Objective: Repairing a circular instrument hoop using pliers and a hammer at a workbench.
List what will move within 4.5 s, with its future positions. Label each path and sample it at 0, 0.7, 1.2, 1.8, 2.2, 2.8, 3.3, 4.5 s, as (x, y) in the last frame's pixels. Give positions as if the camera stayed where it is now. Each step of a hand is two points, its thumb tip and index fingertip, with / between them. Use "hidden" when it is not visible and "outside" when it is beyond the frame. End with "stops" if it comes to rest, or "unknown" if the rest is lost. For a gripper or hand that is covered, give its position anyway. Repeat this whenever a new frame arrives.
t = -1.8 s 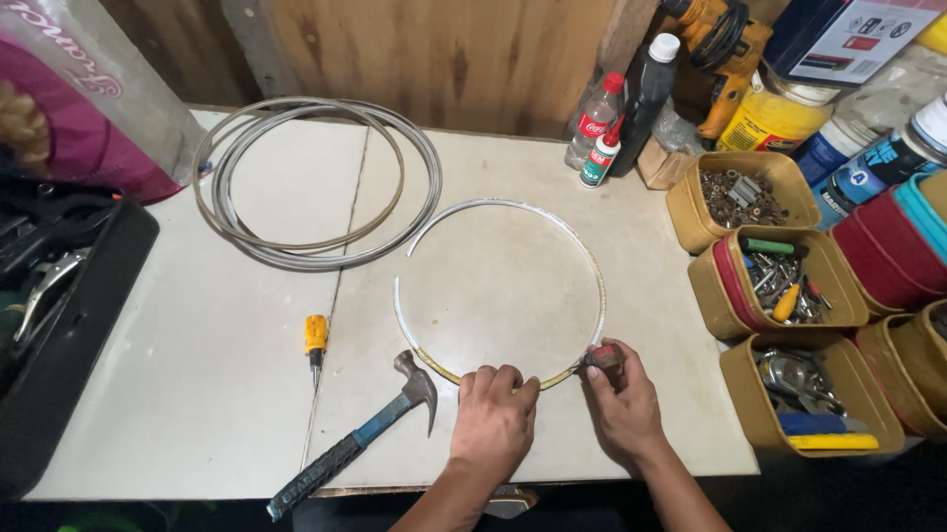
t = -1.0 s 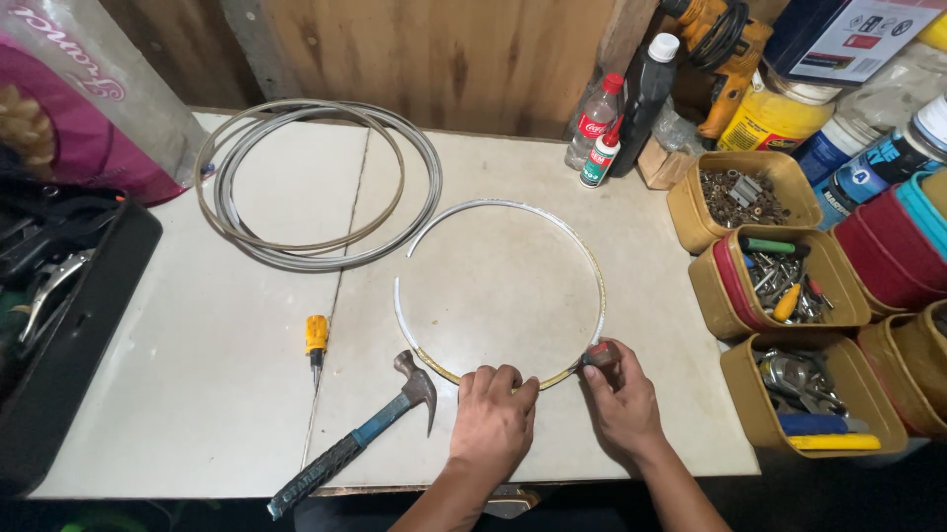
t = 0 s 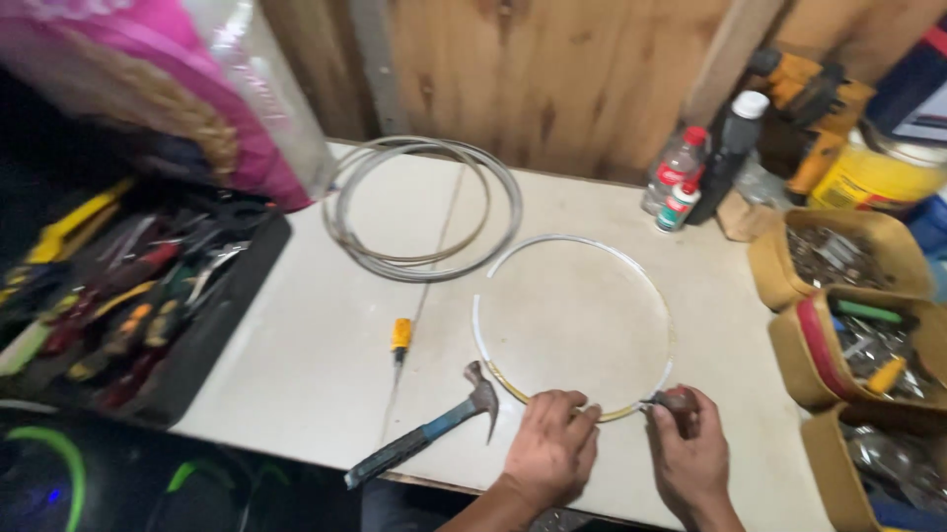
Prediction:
stubby yellow screwdriver: (401, 344) (401, 344) (401, 344) (405, 335) (324, 332) stops
left hand: (597, 430)/(598, 409) (458, 465)/(459, 442) (454, 438)/(440, 405) (403, 350)/(399, 325) (334, 345)/(313, 323) (501, 333)/(500, 330) (497, 328)/(497, 328) unknown
right hand: (660, 408)/(678, 390) (663, 424)/(673, 398) (672, 425)/(672, 401) (671, 428)/(668, 408) (667, 429)/(663, 406) (666, 424)/(664, 406) (663, 420)/(662, 412) (661, 407)/(675, 387)

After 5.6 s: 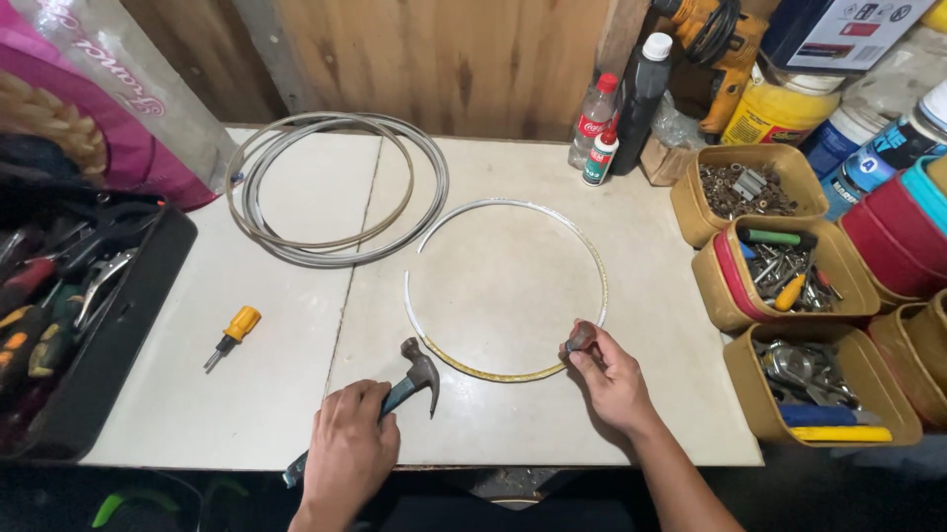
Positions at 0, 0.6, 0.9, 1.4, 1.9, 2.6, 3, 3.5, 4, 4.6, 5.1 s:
claw hammer with blue and black handle: (379, 409) (371, 413) (371, 414) (374, 413) (374, 414) (544, 397) (586, 363) (562, 378) (547, 392) (540, 387) (566, 393)
left hand: (388, 418)/(386, 384) (388, 419)/(386, 385) (388, 418)/(385, 384) (387, 418)/(386, 385) (380, 421)/(374, 391) (518, 399)/(518, 349) (543, 373)/(544, 318) (524, 379)/(523, 326) (519, 386)/(515, 337) (515, 383)/(511, 334) (531, 393)/(535, 344)
right hand: (575, 352)/(572, 331) (575, 353)/(570, 332) (576, 353)/(570, 333) (575, 354)/(569, 331) (573, 356)/(566, 336) (570, 361)/(562, 357) (570, 361)/(564, 357) (580, 356)/(578, 361) (575, 358)/(569, 354) stops

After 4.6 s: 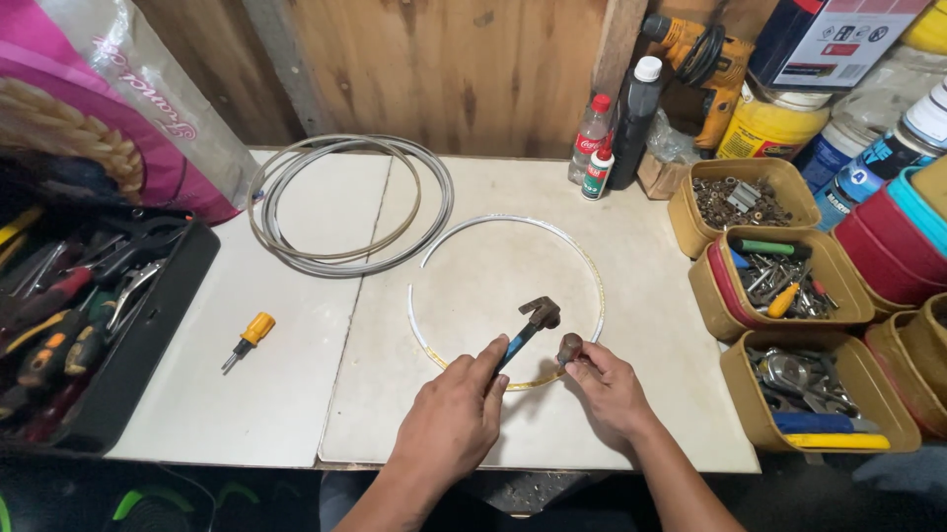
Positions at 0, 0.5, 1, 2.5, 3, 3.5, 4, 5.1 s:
claw hammer with blue and black handle: (500, 362) (519, 368) (526, 369) (525, 370) (535, 354) (526, 356) (523, 359) (542, 352)
left hand: (504, 382)/(502, 337) (519, 391)/(524, 346) (519, 393)/(530, 346) (524, 394)/(529, 348) (531, 389)/(536, 339) (526, 385)/(528, 333) (521, 387)/(523, 335) (544, 381)/(547, 332)

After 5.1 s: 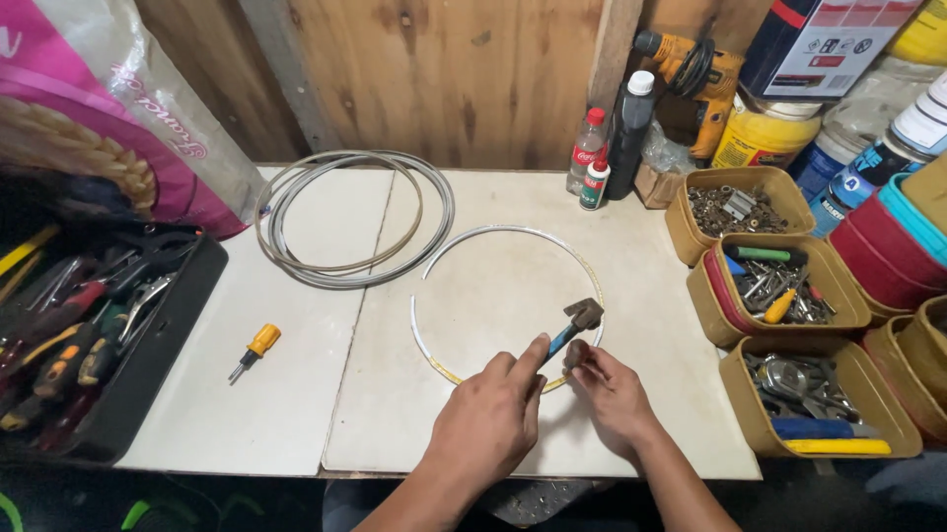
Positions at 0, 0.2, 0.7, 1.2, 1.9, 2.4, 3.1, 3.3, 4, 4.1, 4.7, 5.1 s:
claw hammer with blue and black handle: (539, 361) (522, 375) (459, 411) (444, 414) (442, 412) (443, 410) (433, 382) stops
short tool with dark red handle: (576, 356) (575, 358) (567, 366) (571, 358) (593, 364) (592, 368) (556, 398) (558, 384) (535, 381) (534, 381) (525, 382) (523, 378)
left hand: (541, 388)/(543, 341) (527, 399)/(526, 353) (464, 430)/(461, 387) (446, 438)/(441, 397) (445, 432)/(441, 392) (443, 435)/(438, 395) (443, 389)/(438, 371) stops
right hand: (576, 370)/(571, 358) (577, 371)/(569, 359) (570, 378)/(567, 359) (573, 376)/(573, 367) (590, 375)/(591, 362) (585, 382)/(587, 362) (541, 412)/(551, 393) (549, 397)/(554, 383) (532, 395)/(531, 381) (531, 394)/(530, 381) (524, 395)/(526, 393) (524, 394)/(525, 393)

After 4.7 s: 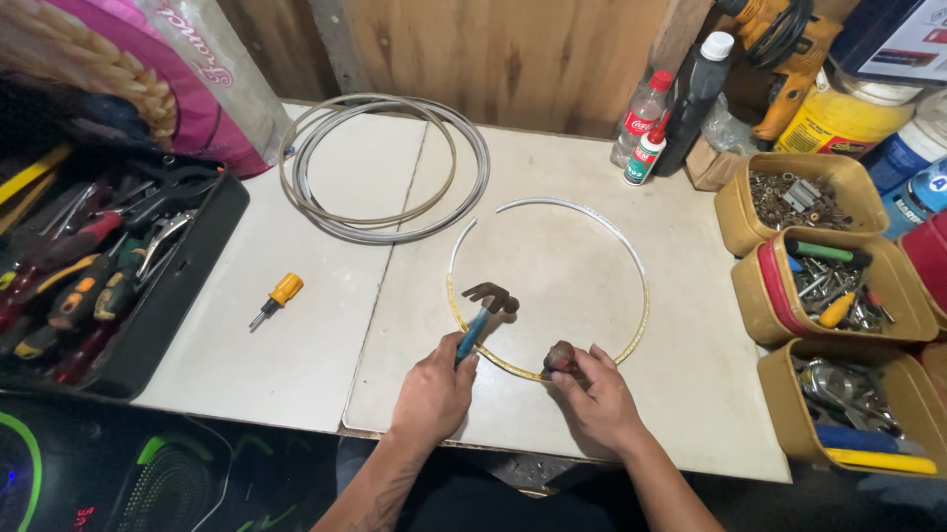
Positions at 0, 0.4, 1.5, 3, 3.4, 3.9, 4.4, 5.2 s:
claw hammer with blue and black handle: (463, 349) (463, 350) (485, 361) (507, 378) (508, 378) (507, 378) (506, 377) (507, 392)
left hand: (472, 358)/(465, 341) (472, 358)/(466, 343) (492, 373)/(489, 346) (512, 397)/(508, 358) (513, 398)/(509, 359) (511, 398)/(507, 361) (510, 398)/(507, 361) (509, 415)/(507, 374)

